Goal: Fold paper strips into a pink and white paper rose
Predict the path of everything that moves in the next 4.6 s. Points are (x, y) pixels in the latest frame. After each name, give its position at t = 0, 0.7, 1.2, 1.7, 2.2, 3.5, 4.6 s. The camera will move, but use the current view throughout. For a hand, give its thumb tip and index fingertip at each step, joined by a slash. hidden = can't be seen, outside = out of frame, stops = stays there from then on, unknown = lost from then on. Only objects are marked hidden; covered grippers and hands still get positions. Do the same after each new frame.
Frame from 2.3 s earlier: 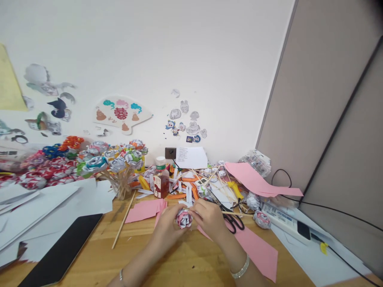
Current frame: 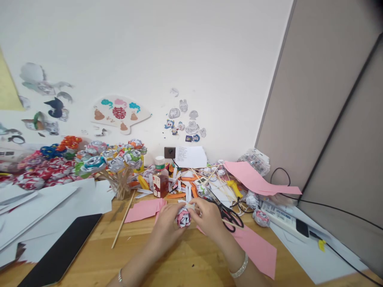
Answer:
left hand: (184, 220)/(187, 205) (184, 222)/(188, 207) (184, 221)/(187, 206) (184, 219)/(185, 205) (184, 217)/(183, 204) (188, 226)/(189, 204) (190, 228)/(191, 208)
right hand: (190, 208)/(189, 205) (189, 208)/(188, 211) (191, 208)/(186, 208) (191, 209)/(192, 221) (189, 209)/(188, 216) (191, 205)/(195, 208) (192, 209)/(191, 210)

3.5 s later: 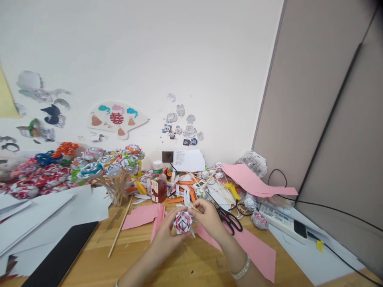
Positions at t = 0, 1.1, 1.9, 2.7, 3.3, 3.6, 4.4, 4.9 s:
right hand: (189, 210)/(193, 212) (190, 214)/(190, 214) (192, 214)/(195, 219) (192, 215)/(190, 216) (193, 216)/(188, 211) (193, 215)/(188, 213) (189, 210)/(188, 223) (191, 211)/(190, 215)

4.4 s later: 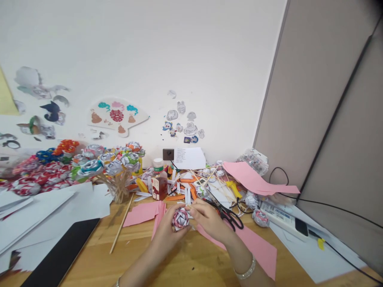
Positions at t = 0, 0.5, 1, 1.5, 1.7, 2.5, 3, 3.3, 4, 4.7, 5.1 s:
thin wooden stick: (211, 218) (216, 216) (220, 214) (221, 214) (221, 214) (218, 216) (218, 216) (218, 218) (214, 214) (214, 214) (212, 218)
left hand: (187, 225)/(187, 207) (186, 224)/(183, 207) (184, 226)/(184, 206) (185, 226)/(183, 203) (184, 227)/(185, 203) (189, 230)/(190, 214) (190, 229)/(188, 212) (188, 228)/(186, 209) (186, 230)/(188, 211) (187, 230)/(186, 206) (186, 228)/(188, 209)
right hand: (190, 208)/(189, 220) (192, 209)/(191, 213) (191, 210)/(192, 212) (191, 207)/(193, 211) (192, 206)/(193, 211) (191, 210)/(190, 214) (191, 210)/(186, 211) (190, 212)/(186, 213) (190, 209)/(188, 212) (191, 211)/(186, 211) (195, 208)/(186, 207)

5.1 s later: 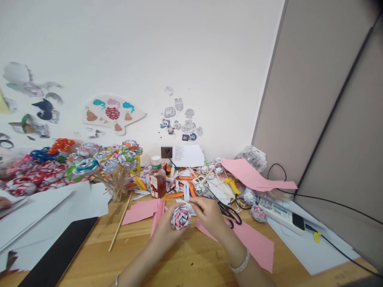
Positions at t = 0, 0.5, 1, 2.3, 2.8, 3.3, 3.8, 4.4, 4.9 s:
right hand: (193, 205)/(185, 204) (191, 204)/(187, 208) (189, 206)/(186, 207) (186, 209)/(191, 209) (189, 211)/(188, 210) (189, 212)/(186, 210) (191, 211)/(191, 216) (188, 212)/(181, 214) (189, 211)/(183, 213)

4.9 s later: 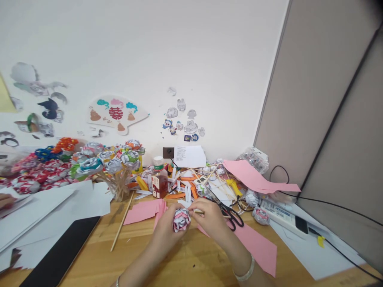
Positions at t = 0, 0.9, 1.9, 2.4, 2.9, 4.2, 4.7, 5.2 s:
right hand: (191, 212)/(185, 214) (193, 206)/(188, 201) (189, 210)/(187, 214) stops

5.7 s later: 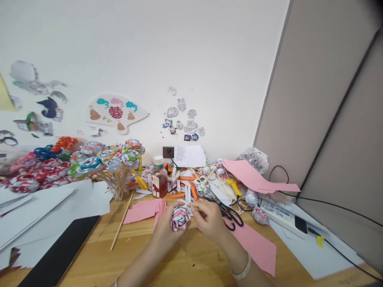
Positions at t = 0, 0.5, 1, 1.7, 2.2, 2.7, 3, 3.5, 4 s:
pink and white paper rose: (181, 218) (180, 217) (176, 212) (176, 208) (174, 210) (184, 216) (185, 221) (186, 230) (183, 230)
thin wooden stick: (212, 219) (212, 215) (211, 216) (211, 210) hidden hidden hidden hidden hidden
left hand: (186, 219)/(185, 205) (184, 219)/(182, 204) (185, 215)/(179, 202) (184, 212)/(175, 199) (184, 215)/(170, 201) (173, 209)/(173, 197) (184, 211)/(186, 207) (185, 216)/(184, 218) (184, 213)/(181, 219)
right hand: (193, 208)/(186, 208) (191, 212)/(184, 213) (191, 209)/(184, 202) (200, 202)/(192, 197) (189, 206)/(186, 205) (189, 207)/(186, 201) (187, 211)/(183, 201) (185, 216)/(183, 214) (188, 217)/(183, 215)

